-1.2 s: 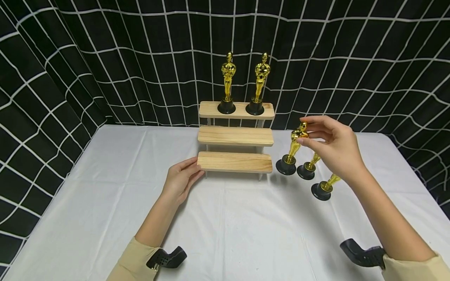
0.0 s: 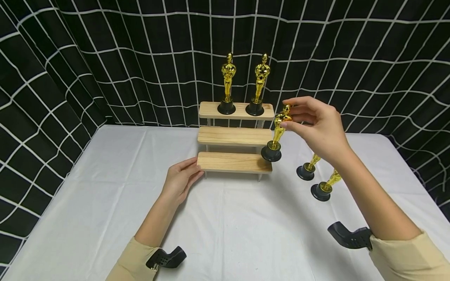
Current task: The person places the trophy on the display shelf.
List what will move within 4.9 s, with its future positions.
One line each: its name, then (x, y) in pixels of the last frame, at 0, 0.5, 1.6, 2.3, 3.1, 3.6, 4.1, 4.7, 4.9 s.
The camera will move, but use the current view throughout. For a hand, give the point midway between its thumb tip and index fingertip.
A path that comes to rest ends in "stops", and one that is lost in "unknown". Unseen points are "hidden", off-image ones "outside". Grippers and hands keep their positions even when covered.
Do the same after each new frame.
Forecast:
gold statuette trophy with black base: (278, 133) (269, 126) (246, 116) (234, 114) (220, 113) stops
right hand: (287, 117) (279, 110) (256, 100) (244, 100) (230, 97) (229, 99) (236, 98) (255, 107) (261, 111)

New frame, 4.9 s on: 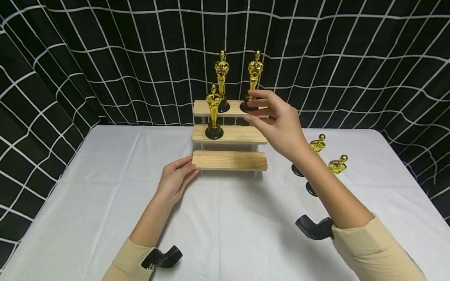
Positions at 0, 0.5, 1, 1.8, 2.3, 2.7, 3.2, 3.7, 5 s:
right hand: (255, 109) (272, 119) (290, 127) (317, 133) (325, 137) (330, 144) (334, 152) (332, 157) (334, 156)

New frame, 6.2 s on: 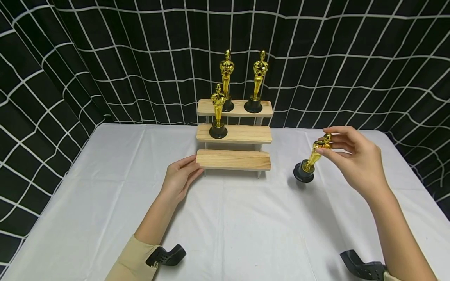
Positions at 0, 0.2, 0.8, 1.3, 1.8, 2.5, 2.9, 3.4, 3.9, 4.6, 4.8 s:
gold statuette trophy with black base: (314, 158) (313, 155) (304, 145) (295, 137) (287, 130) (277, 123) (274, 120) (264, 115) (257, 112) (254, 111) (253, 111)
right hand: (322, 142) (320, 139) (313, 130) (305, 121) (297, 113) (286, 107) (283, 105) (273, 100) (266, 97) (262, 97) (262, 97)

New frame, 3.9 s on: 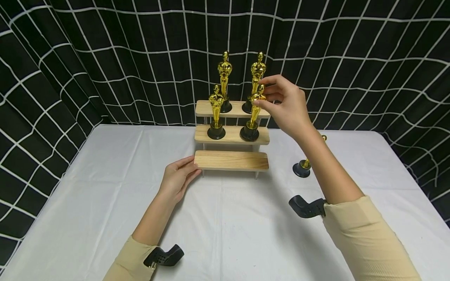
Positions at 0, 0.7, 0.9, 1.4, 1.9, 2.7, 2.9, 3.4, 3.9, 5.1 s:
right hand: (264, 98) (259, 98) (259, 98) (263, 100) (273, 110) (297, 120) (302, 121) (313, 121) (320, 127) (318, 141)

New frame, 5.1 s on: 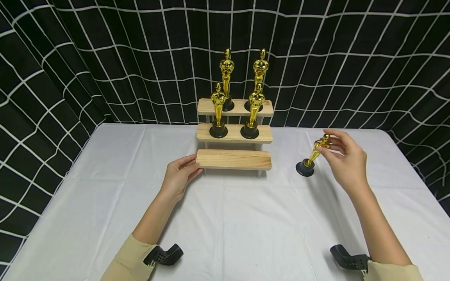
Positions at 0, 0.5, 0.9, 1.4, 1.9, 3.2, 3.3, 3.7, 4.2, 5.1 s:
gold statuette trophy with black base: (315, 155) (313, 152) (309, 150) (305, 147) (300, 144) (268, 136) (264, 136) (252, 137) (240, 138) (223, 140)
right hand: (321, 140) (319, 138) (317, 135) (312, 132) (308, 128) (276, 120) (272, 120) (261, 122) (249, 122) (231, 124)

